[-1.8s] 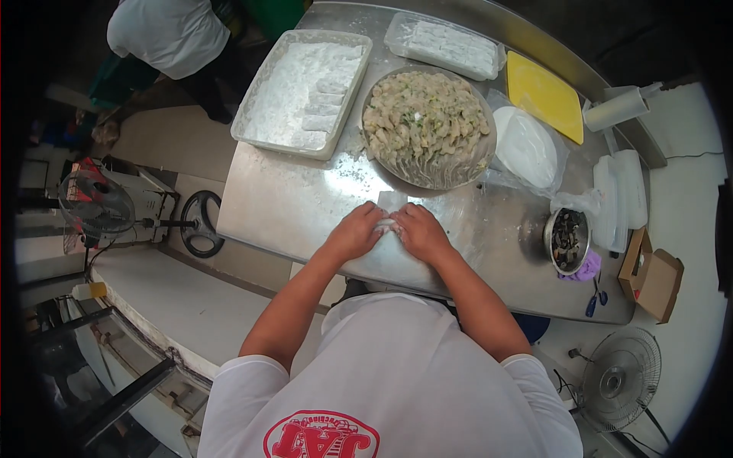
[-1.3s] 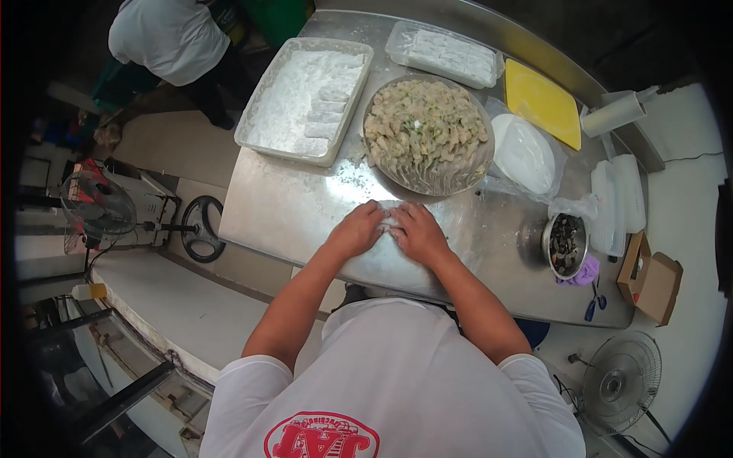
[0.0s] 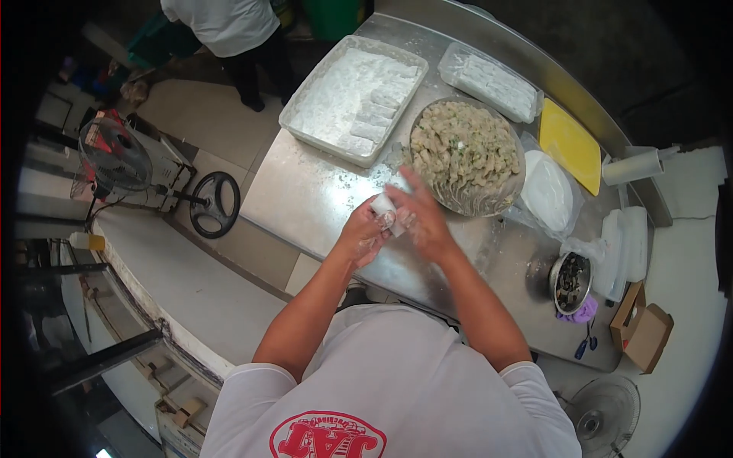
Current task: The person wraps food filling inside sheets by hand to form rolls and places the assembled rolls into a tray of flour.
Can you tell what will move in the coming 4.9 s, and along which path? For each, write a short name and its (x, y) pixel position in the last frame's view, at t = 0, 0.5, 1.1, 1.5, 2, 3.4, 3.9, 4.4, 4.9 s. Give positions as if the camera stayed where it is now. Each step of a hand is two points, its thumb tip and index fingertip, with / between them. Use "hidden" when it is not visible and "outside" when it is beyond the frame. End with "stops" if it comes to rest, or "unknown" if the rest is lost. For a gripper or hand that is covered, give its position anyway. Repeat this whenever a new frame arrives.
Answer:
white filled roll: (387, 212) (364, 100) (400, 68) stops
round white wrapper sheet: hidden hidden hidden hidden (553, 193) (402, 246) (405, 243) stops
portion of beige filling: hidden hidden hidden hidden hidden hidden hidden (423, 164) (440, 194)
left hand: (392, 214)/(394, 196) (373, 115)/(374, 96) (385, 70)/(402, 58) (510, 173)/(516, 166) (539, 206)/(540, 201) (382, 278)/(388, 266) (398, 274)/(402, 266) (410, 274)/(406, 264) (411, 274)/(407, 262)
right hand: (396, 211)/(390, 186) (421, 274)/(421, 264) (443, 307)/(446, 299) (489, 309)/(492, 301) (548, 336)/(552, 329) (404, 288)/(411, 265) (409, 272)/(416, 255) (417, 181)/(424, 155) (440, 202)/(441, 184)

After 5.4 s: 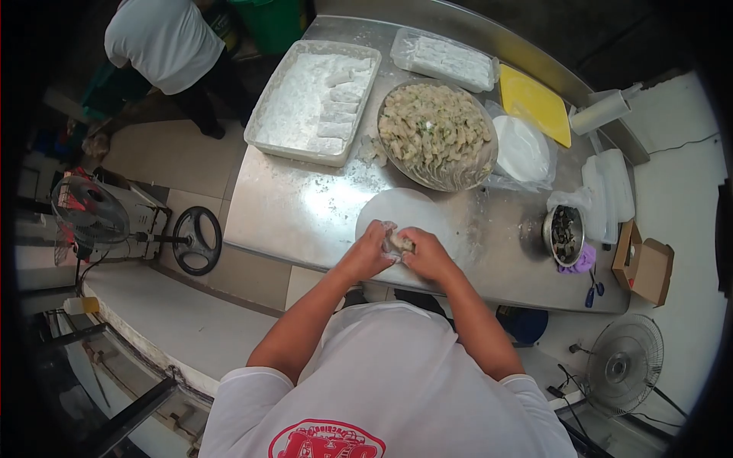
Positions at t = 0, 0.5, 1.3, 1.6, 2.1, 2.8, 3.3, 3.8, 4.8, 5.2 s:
round white wrapper sheet: (401, 227) (401, 227) (401, 227) (401, 227) (403, 233) (409, 236) (405, 235) (407, 229) (408, 233) (413, 238)
portion of beige filling: (400, 242) (397, 250) (402, 255) (401, 253) (403, 252) (403, 253) (401, 253) (399, 252) (397, 254) (410, 258)
dark food slice: hidden hidden hidden hidden hidden hidden (571, 229) (403, 242) (402, 251) hidden
left hand: (393, 257)/(393, 229) (389, 257)/(393, 244) (394, 263)/(395, 251) (394, 260)/(395, 247) (385, 260)/(395, 246) (395, 259)/(398, 241) (395, 262)/(400, 236) (395, 265)/(404, 229) (376, 251)/(369, 242) (394, 262)/(397, 242)
right hand: (406, 254)/(399, 234) (411, 254)/(406, 242) (415, 260)/(414, 251) (413, 259)/(412, 250) (450, 230)/(449, 228) (544, 229)/(547, 226) (566, 226)/(568, 225) (411, 249)/(412, 245) (408, 265)/(410, 246) (427, 265)/(432, 249)

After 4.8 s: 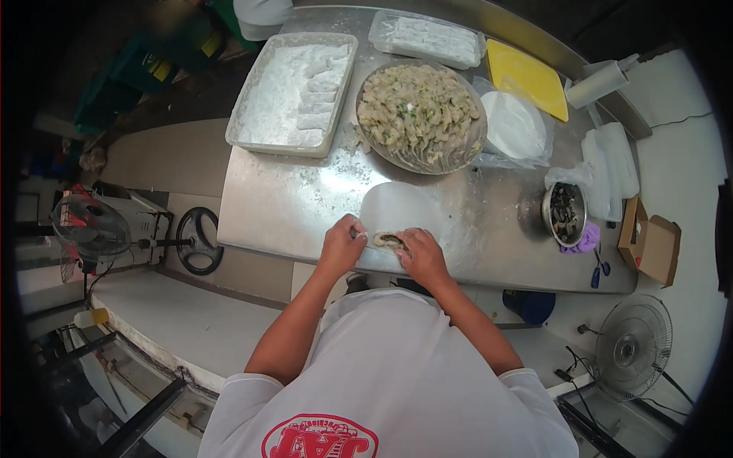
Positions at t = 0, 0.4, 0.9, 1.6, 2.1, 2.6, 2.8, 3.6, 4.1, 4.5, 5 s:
left hand: (365, 240)/(357, 232) (384, 250)/(386, 230) (386, 250)/(390, 230) (384, 225)/(386, 212) (386, 224)/(387, 212) (381, 231)/(384, 210) (382, 233)/(384, 210) (378, 243)/(382, 233) (380, 238)/(383, 225) (379, 225)/(383, 215) (376, 231)/(379, 212)
right hand: (399, 252)/(399, 232) (417, 251)/(421, 235) (419, 246)/(433, 238) (421, 242)/(430, 233) (423, 242)/(432, 230) (407, 252)/(406, 242) (398, 257)/(394, 249) (396, 241)/(392, 232) (400, 232)/(395, 223) (399, 227)/(393, 214) (394, 225)/(388, 209)

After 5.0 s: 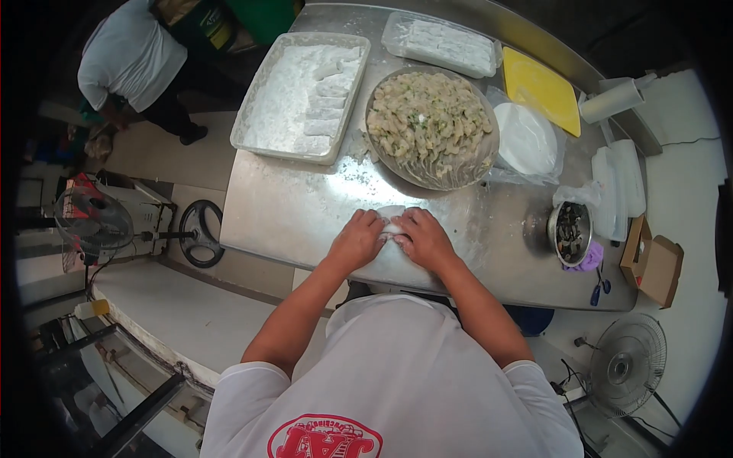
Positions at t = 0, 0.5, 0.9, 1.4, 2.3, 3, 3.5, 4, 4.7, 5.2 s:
round white wrapper sheet: (391, 226) (382, 232) (364, 215) (355, 220) (265, 113) (279, 143) stops
round white wrapper sheet: hidden hidden hidden hidden hidden hidden (528, 138) (542, 151) (394, 231) (392, 234)
left hand: (380, 242)/(384, 224) (377, 244)/(376, 222) (369, 218)/(370, 200) (354, 220)/(357, 197) (267, 125)/(284, 100) (287, 113)/(291, 96) (526, 156)/(526, 150) (550, 142)/(546, 137) (377, 270)/(381, 262) (374, 273)/(377, 266)
right hand: (399, 238)/(394, 221) (391, 245)/(387, 228) (381, 226)/(379, 203) (387, 165)/(384, 141) (420, 272)/(421, 261) (478, 272)/(479, 262) (547, 287)/(549, 278) (551, 291)/(552, 283) (401, 284)/(400, 258) (401, 266)/(407, 247)

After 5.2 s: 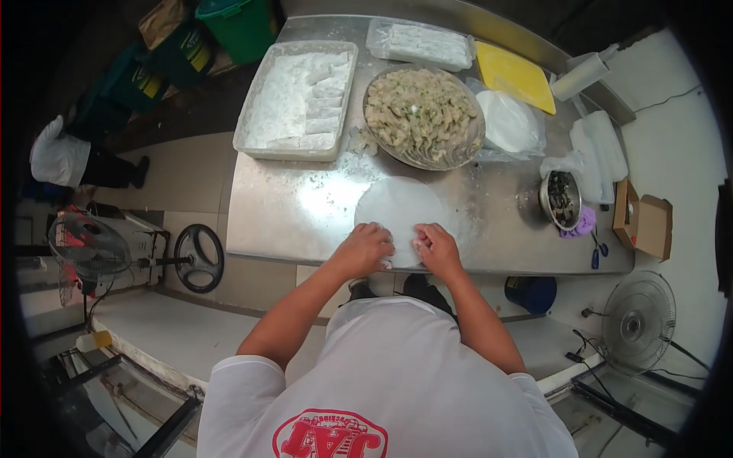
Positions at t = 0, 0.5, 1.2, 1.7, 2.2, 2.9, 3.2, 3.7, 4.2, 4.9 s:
portion of beige filling: hidden hidden hidden (435, 152) (429, 163) (395, 235) (402, 235) stops
left hand: (387, 258)/(389, 252) (385, 242)/(384, 225) (412, 244)/(407, 236) (417, 243)/(406, 236) (418, 245)/(406, 236) (392, 247)/(391, 221) (389, 242)/(391, 228) (401, 245)/(400, 228) stops
right hand: (411, 249)/(415, 230) (414, 242)/(416, 223) (458, 161)/(464, 144) (437, 152)/(440, 143) (432, 166)/(424, 158) (408, 239)/(398, 226) (416, 237)/(406, 228) (413, 235)/(411, 228) (422, 236)/(419, 231) (447, 146)/(448, 142)

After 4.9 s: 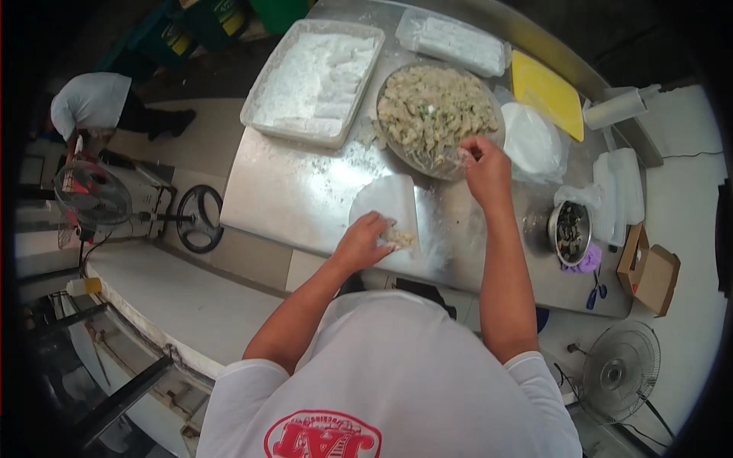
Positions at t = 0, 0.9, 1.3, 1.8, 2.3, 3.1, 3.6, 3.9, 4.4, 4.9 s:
round white wrapper sheet: (387, 214) (387, 214) (397, 213) (404, 212) (406, 212) (396, 213) (398, 213) (398, 213) (397, 213) (404, 215)
dark food slice: hidden hidden hidden hidden (572, 232) (413, 251) (398, 229) (400, 233) stops
left hand: (391, 249)/(394, 225) (381, 245)/(388, 217) (389, 244)/(393, 221) (394, 243)/(399, 218) (391, 235)/(392, 214) (393, 247)/(403, 207) (390, 246)/(398, 215) (390, 247)/(397, 226) (368, 231)/(362, 213) (381, 237)/(380, 216)
right hand: (458, 154)/(459, 151) (427, 228)/(410, 218) (416, 242)/(411, 233) (526, 226)/(526, 221) (570, 245)/(574, 236) (421, 255)/(420, 244) (406, 238)/(407, 224) (408, 245)/(406, 230) (424, 246)/(424, 228) (409, 250)/(411, 231)

